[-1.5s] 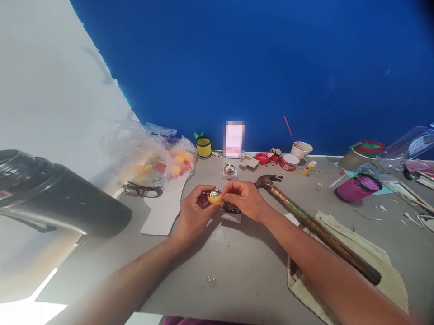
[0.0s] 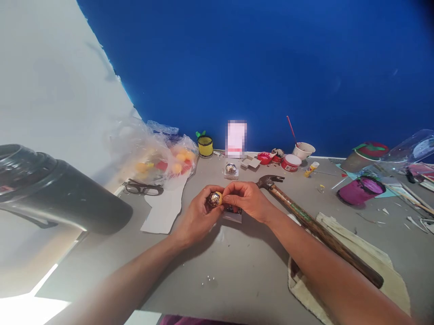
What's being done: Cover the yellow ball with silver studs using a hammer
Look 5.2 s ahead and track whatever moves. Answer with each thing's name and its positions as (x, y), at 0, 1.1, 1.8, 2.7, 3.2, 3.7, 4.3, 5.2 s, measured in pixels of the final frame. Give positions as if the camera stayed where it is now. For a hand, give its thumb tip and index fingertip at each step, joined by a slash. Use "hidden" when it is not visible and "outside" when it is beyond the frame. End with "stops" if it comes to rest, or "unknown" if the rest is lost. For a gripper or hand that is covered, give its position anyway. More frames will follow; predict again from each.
claw hammer with wooden handle: (315, 227) (315, 227) (315, 227) (315, 227) (304, 218) (304, 213) (278, 190) (320, 208)
left hand: (224, 207)/(225, 194) (219, 209)/(218, 206) (217, 206)/(214, 204) (216, 206)/(214, 205) (223, 205)/(216, 197) (223, 203)/(216, 197) (221, 202)/(220, 196) (218, 203)/(219, 193)
right hand: (221, 199)/(224, 201) (219, 209)/(221, 210) (214, 204)/(216, 207) (217, 204)/(218, 206) (258, 182)/(263, 186) (273, 192)/(278, 189) (241, 183)/(240, 181) (266, 185)/(270, 183)

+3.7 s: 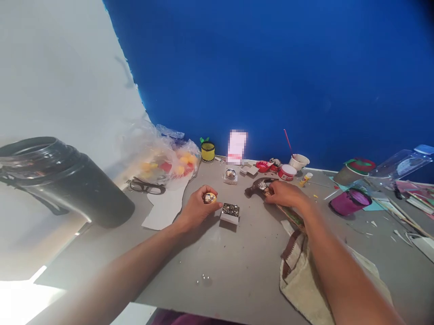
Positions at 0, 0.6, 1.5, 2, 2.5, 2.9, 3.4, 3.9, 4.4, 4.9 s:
claw hammer with wooden handle: (297, 219) (272, 193) (311, 215) (299, 212) (296, 212) stops
left hand: (222, 205)/(216, 198) (220, 203)/(219, 198) (218, 205)/(218, 195) (224, 201)/(224, 192) (222, 204)/(222, 191) (222, 201)/(220, 190) (223, 204)/(222, 192) (227, 206)/(221, 201) (221, 203)/(222, 207) (221, 202)/(221, 207)
right hand: (269, 198)/(274, 196) (240, 187)/(239, 185) (263, 191)/(267, 190) (256, 191)/(259, 190) (230, 209)/(230, 211) (239, 193)/(237, 193) (233, 194)/(233, 191) (228, 199)/(229, 194) (219, 203)/(223, 200) (223, 202)/(221, 201)

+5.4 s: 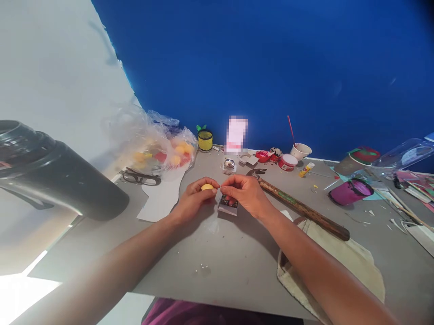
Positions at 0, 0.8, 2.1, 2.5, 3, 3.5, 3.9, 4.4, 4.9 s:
claw hammer with wooden handle: (296, 204) (296, 204) (296, 204) (296, 205) (288, 187) (271, 184) (275, 188) (306, 198) (295, 206)
left hand: (217, 192)/(217, 191) (219, 200)/(221, 194) (217, 201)/(220, 195) (220, 199)/(219, 188) (219, 195)/(217, 185) (220, 193)/(218, 188) (220, 197)/(221, 189) (214, 197)/(217, 183) (217, 196)/(218, 188)
right hand: (219, 189)/(222, 191) (219, 196)/(218, 196) (214, 196)/(218, 195) (258, 190)/(265, 184) (254, 176)/(256, 172) (242, 177)/(240, 171) (242, 182)/(241, 174) (262, 189)/(263, 185) (238, 192)/(237, 192)

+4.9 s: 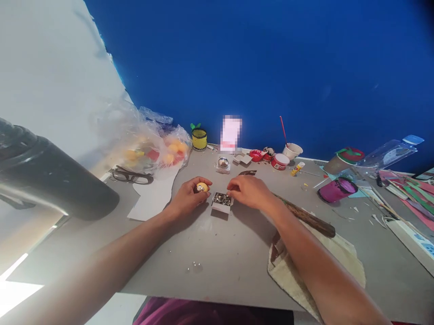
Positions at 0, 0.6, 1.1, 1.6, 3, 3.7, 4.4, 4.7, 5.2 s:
yellow ball with silver studs: (202, 188) (202, 187) (204, 190) (204, 192) (204, 193) (207, 188) (206, 191) (206, 190) (211, 190)
left hand: (210, 194)/(211, 186) (209, 197)/(210, 183) (210, 195)/(209, 192) (209, 198)/(210, 195) (212, 202)/(209, 193) (219, 193)/(215, 190) (215, 198)/(209, 191) (220, 198)/(211, 190) (220, 198)/(217, 186)
right hand: (231, 191)/(230, 191) (226, 193)/(227, 195) (209, 192)/(212, 194) (208, 197)/(212, 199) (209, 193)/(214, 197) (212, 191)/(215, 194) (214, 195)/(217, 198) (212, 192)/(217, 195) (214, 187)/(221, 192)

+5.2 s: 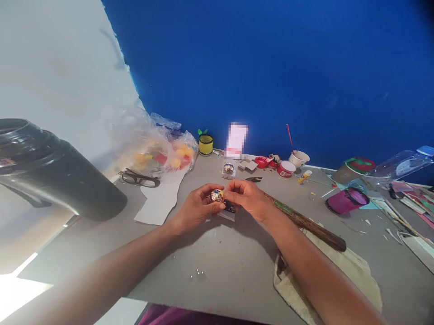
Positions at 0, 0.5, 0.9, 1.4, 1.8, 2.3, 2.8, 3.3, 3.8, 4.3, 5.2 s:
yellow ball with silver studs: (217, 196) (218, 197) (221, 197) (220, 197) (220, 198) (216, 192) (212, 189) (210, 188) (211, 188) (212, 185) (213, 184)
claw hammer with wooden handle: (293, 213) (293, 213) (293, 213) (293, 213) (293, 213) (292, 209) (299, 191) (271, 189) (275, 183) (280, 177) (282, 170)
left hand: (227, 205)/(223, 191) (226, 207)/(221, 196) (225, 203)/(229, 191) (223, 199)/(228, 199) (225, 199)/(229, 200) (221, 199)/(224, 188) (220, 196)/(218, 186) (219, 197)/(218, 187) (218, 197)/(220, 184) (218, 196)/(218, 181) (220, 191)/(223, 180)
right hand: (221, 193)/(227, 198) (214, 194)/(223, 197) (225, 195)/(226, 189) (222, 202)/(210, 192) (221, 204)/(209, 195) (261, 201)/(267, 193) (269, 184)/(267, 180) (243, 187)/(235, 180) (247, 183)/(240, 177) (248, 180)/(240, 171) (254, 178)/(248, 166)

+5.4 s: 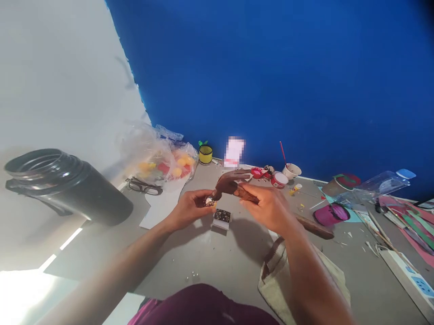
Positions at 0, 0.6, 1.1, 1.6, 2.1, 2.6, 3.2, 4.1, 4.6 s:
claw hammer with wooden handle: (273, 203) (261, 199) (290, 213) (284, 230) stops
left hand: (217, 209)/(220, 195) (215, 205)/(216, 198) (213, 206)/(216, 192) (212, 200)/(214, 195) (212, 201)/(212, 197) (214, 203)/(214, 200) (214, 202)/(213, 199) (219, 215)/(219, 204) (219, 214)/(219, 204)
right hand: (247, 200)/(240, 189) (241, 200)/(236, 196) (259, 196)/(257, 187) (261, 207)/(258, 202) (222, 216)/(221, 221) (222, 217)/(222, 220) (223, 216)/(221, 218) (223, 201)/(224, 201) (220, 209)/(223, 205)

